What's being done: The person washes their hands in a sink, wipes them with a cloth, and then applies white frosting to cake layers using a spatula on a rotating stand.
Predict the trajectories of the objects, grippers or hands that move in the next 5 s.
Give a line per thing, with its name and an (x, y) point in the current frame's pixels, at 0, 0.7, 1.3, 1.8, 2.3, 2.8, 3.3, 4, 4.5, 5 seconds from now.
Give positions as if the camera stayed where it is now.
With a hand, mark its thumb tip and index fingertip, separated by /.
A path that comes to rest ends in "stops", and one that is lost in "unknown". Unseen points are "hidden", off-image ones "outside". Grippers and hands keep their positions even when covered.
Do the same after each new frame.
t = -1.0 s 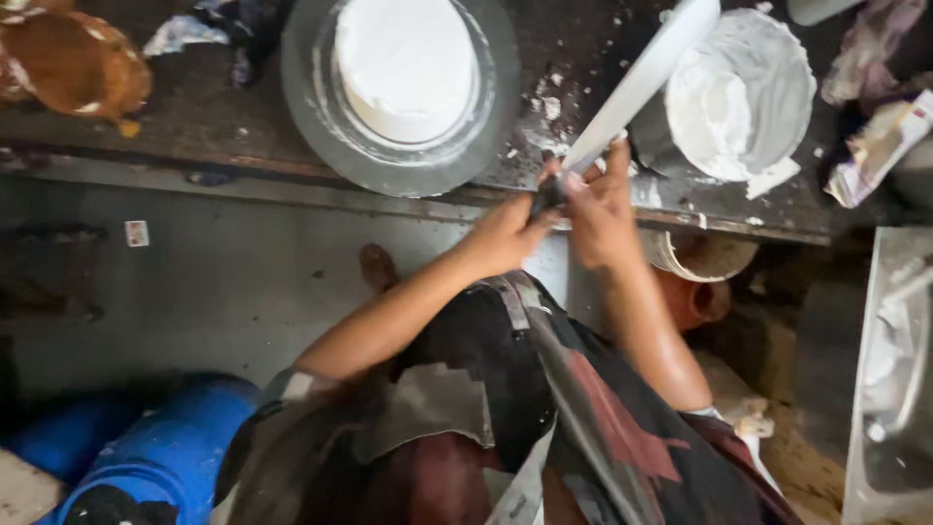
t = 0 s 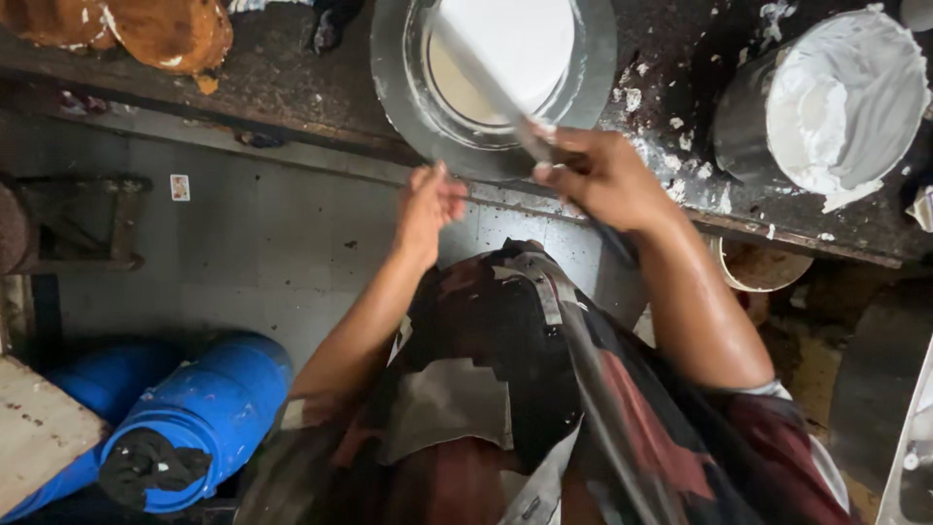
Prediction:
long metal spatula with black handle: (522, 124) (633, 109) (604, 77) (511, 128) (735, 180) (620, 102) (588, 76) (691, 200) (650, 102) (603, 95)
round grey cake turntable: (493, 66) (493, 66) (475, 72) (486, 79) (486, 79) (486, 79) (465, 77) (413, 100) (413, 100) (472, 81)
white frosted cake: (500, 50) (500, 50) (483, 55) (492, 67) (492, 67) (492, 67) (471, 65) (415, 92) (415, 92) (479, 67)
left hand: (447, 173)/(453, 174) (548, 212)/(533, 213) (414, 150)/(416, 155) (447, 184)/(437, 174) (587, 248)/(556, 240) (524, 186)/(537, 188) (399, 134)/(401, 127) (554, 248)/(550, 226) (552, 215)/(543, 226) (436, 154)/(435, 151)
right hand: (550, 166)/(552, 135) (761, 175)/(813, 151) (613, 140)/(625, 111) (526, 169)/(520, 142) (821, 204)/(827, 171) (612, 160)/(628, 123) (588, 114)/(601, 96) (644, 158)/(645, 142) (615, 182)/(634, 131) (610, 154)/(625, 128)

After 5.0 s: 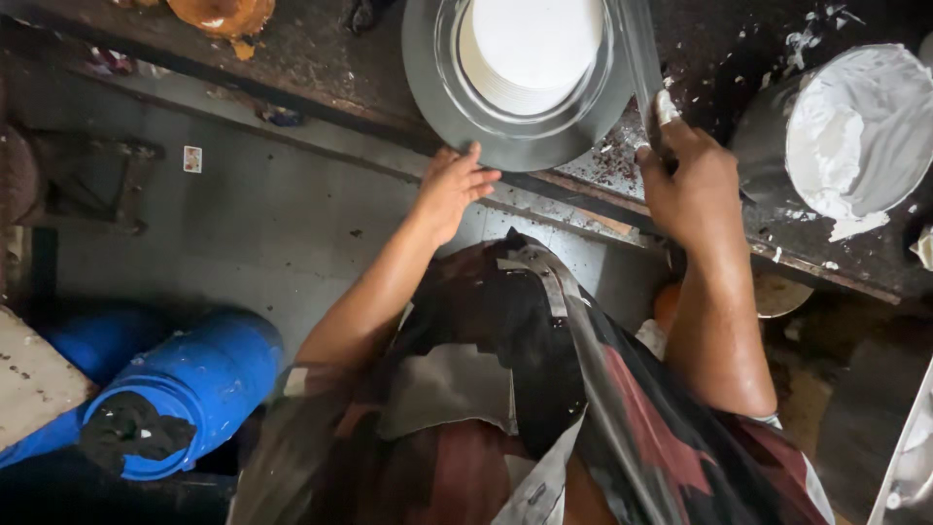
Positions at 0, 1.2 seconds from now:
long metal spatula with black handle: (646, 90) (715, 164)
round grey cake turntable: (520, 58) (496, 58)
white frosted cake: (531, 44) (501, 40)
left hand: (465, 137)/(464, 135) (584, 241)/(554, 236)
right hand: (646, 152)/(664, 127) (858, 168)/(845, 172)

